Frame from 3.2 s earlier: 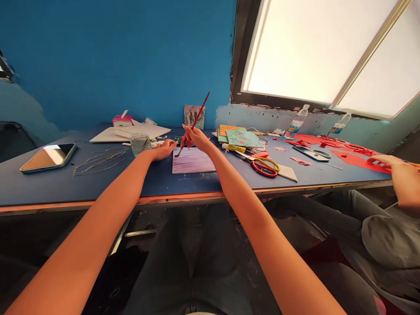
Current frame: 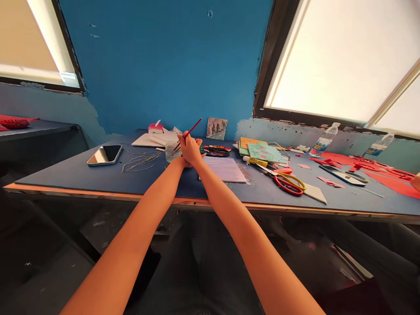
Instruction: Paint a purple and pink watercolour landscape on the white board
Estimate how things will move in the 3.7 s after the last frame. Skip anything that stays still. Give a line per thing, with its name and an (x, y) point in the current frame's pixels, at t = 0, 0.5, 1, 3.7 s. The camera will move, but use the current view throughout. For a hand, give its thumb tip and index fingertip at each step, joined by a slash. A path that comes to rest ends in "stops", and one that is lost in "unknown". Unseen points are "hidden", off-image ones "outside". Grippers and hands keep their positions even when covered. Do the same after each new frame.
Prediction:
red-handled paintbrush: (188, 134) (217, 138) (217, 140) (210, 141)
right hand: (179, 136)/(179, 140) (210, 133)/(208, 139) (205, 140)/(203, 146) (201, 135)/(200, 148)

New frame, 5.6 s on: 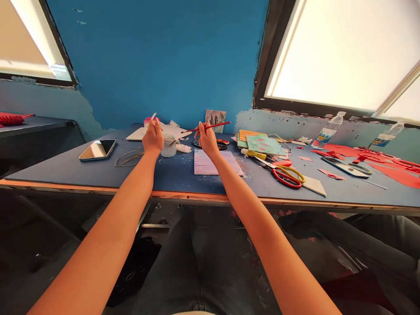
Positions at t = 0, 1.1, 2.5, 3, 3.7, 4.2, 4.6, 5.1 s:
red-handled paintbrush: (204, 128) hidden (200, 128) (203, 130) (199, 135) (199, 132) (194, 122) (198, 130)
left hand: (161, 122)/(161, 126) (154, 120)/(161, 126) (153, 120)/(161, 127) (154, 120)/(160, 128) (173, 119)/(174, 122) (190, 130)/(189, 137) (207, 143)/(209, 138) (318, 313)/(298, 263)

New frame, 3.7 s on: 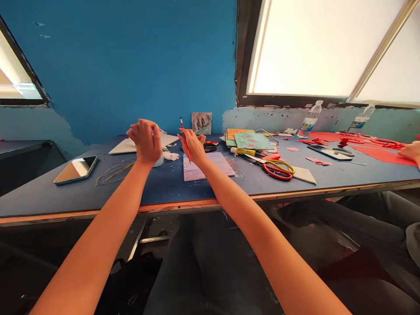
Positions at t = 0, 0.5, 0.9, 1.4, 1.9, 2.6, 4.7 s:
red-handled paintbrush: (185, 140) (184, 137) (177, 127) (182, 134) (179, 136) (190, 122) (202, 137)
left hand: (153, 127)/(155, 130) (173, 136)/(173, 143) (192, 147)/(194, 142) (321, 312)/(297, 259) outside/(304, 265) (170, 152)/(191, 162) (179, 132)/(181, 135)
right hand: (181, 135)/(178, 130) (189, 139)/(176, 131) (177, 141)/(171, 135) (190, 140)/(175, 130) (187, 142)/(172, 131) (192, 120)/(181, 109) (197, 135)/(194, 138)

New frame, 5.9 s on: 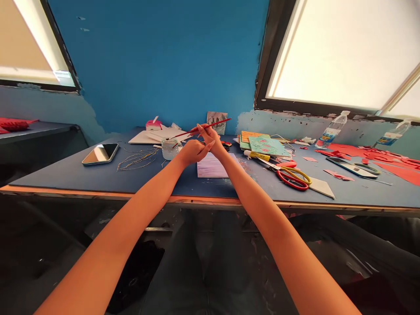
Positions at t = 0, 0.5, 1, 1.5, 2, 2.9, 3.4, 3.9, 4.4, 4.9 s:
red-handled paintbrush: hidden (198, 131) (206, 133) (212, 134) (213, 136) stops
left hand: (213, 144)/(200, 158) (210, 143)/(198, 158) (198, 128)/(201, 143) (195, 125)/(199, 138) stops

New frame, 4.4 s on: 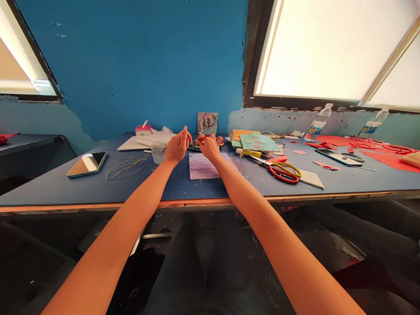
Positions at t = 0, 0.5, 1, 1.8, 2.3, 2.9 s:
red-handled paintbrush: (203, 139) (202, 140) (203, 139) (200, 141) (207, 142) (219, 143)
left hand: (186, 127)/(190, 143) (185, 127)/(190, 143) (185, 127)/(190, 144) (185, 128)/(190, 144) (194, 137)/(193, 147) (194, 144)/(191, 145)

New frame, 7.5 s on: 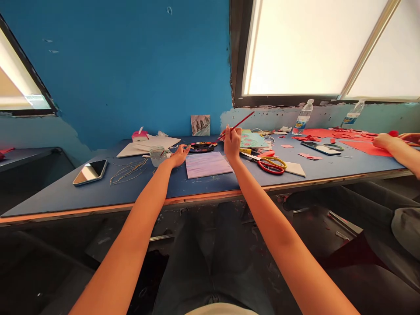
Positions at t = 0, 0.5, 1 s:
red-handled paintbrush: (234, 128) (214, 136) (199, 142)

